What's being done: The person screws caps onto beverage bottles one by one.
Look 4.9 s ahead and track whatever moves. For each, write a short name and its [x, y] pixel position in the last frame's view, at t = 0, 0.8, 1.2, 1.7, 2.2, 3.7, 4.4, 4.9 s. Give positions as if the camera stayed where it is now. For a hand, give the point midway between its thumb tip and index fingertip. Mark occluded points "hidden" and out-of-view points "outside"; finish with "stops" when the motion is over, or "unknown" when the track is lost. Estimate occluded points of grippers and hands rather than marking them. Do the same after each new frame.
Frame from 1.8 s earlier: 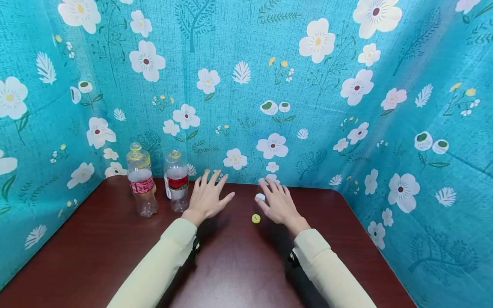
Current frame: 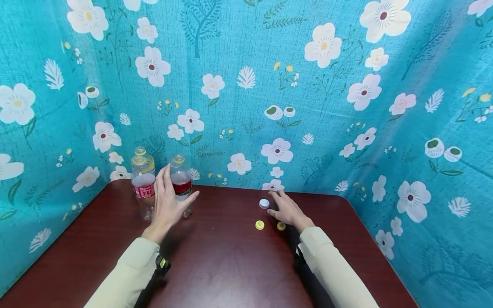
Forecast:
clear bottle with dark red label: [182, 186] [182, 185] [182, 185] [184, 186] [190, 189] [219, 197] [230, 203] [230, 205]
golden yellow bottle cap: [284, 211] [284, 211] [285, 213] [287, 213] [285, 208] [251, 183] [247, 185] [249, 188]
left hand: [187, 178] [184, 174] [184, 173] [188, 174] [197, 178] [228, 192] [240, 200] [241, 201]
right hand: [272, 201] [282, 210] [286, 214] [288, 215] [286, 211] [253, 185] [250, 187] [252, 191]

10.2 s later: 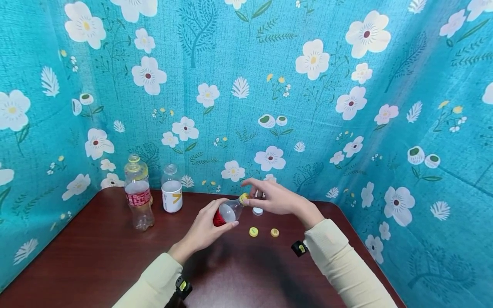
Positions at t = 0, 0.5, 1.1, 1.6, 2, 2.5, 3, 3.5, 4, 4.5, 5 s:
clear bottle with dark red label: [225, 215] [227, 215] [225, 215] [228, 216] [228, 215] [224, 213] [224, 213] [226, 203] [224, 194] [223, 181] [221, 176]
golden yellow bottle cap: [244, 198] [249, 199] [244, 198] [249, 199] [246, 198] [242, 197] [241, 192] [241, 185] [234, 173] [224, 159] [223, 152]
left hand: [237, 212] [239, 214] [237, 212] [240, 213] [241, 211] [237, 211] [237, 208] [238, 199] [234, 187] [229, 172] [226, 167]
right hand: [246, 196] [249, 204] [247, 204] [251, 203] [251, 200] [242, 200] [241, 197] [244, 188] [259, 198] [267, 208] [265, 208]

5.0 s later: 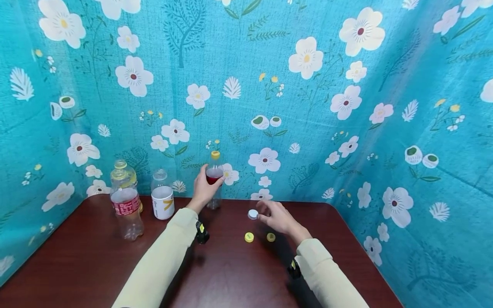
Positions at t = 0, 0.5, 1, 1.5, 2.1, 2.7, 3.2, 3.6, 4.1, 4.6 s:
clear bottle with white label: [163, 196] [163, 196] [163, 196] [163, 196] [163, 193] [167, 197] [176, 203] [190, 212] [198, 215] [210, 217]
white bottle cap: [253, 214] [253, 214] [253, 214] [251, 214] [253, 216] [256, 218] [254, 209] [251, 210] [246, 208] [238, 202]
left hand: [219, 170] [214, 168] [182, 179] [168, 181] [167, 183] [172, 184] [185, 190] [201, 199] [210, 203] [223, 208]
right hand: [260, 213] [255, 211] [254, 210] [250, 214] [252, 219] [255, 219] [254, 213] [250, 211] [247, 210] [239, 204]

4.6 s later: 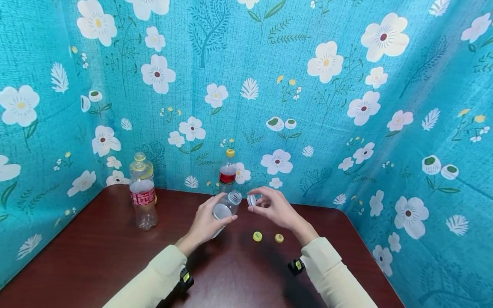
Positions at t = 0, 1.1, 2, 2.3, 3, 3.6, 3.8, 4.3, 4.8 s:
clear bottle with white label: [223, 213] [232, 219] [232, 220] [233, 221] [233, 221] [232, 219] [231, 219] stops
white bottle cap: [252, 200] [247, 205] [248, 209] [248, 208] [249, 209] [246, 206] [246, 207] [243, 207] [241, 205]
left hand: [235, 205] [245, 215] [246, 216] [246, 217] [247, 217] [245, 216] [245, 216] stops
right hand: [251, 203] [249, 208] [251, 201] [249, 209] [250, 206] [250, 210] [245, 209] [243, 209] [240, 207]

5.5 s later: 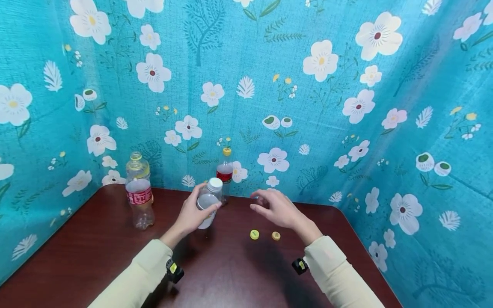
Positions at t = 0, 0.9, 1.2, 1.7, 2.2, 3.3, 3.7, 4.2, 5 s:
clear bottle with white label: [208, 204] [200, 182] [199, 185] stops
white bottle cap: [215, 184] [201, 162] stops
clear bottle with pink-red label: [140, 196] [140, 196] [140, 196] [140, 196] [140, 196] [140, 196] [140, 196] [140, 196] [173, 201]
left hand: [217, 193] [204, 172] [203, 174] [199, 175] [201, 179] [137, 178] [138, 177] [141, 179] [181, 186]
right hand: [253, 204] [275, 225] [278, 229] [279, 229] [278, 232] [277, 238] [277, 237] [277, 237] [273, 234]

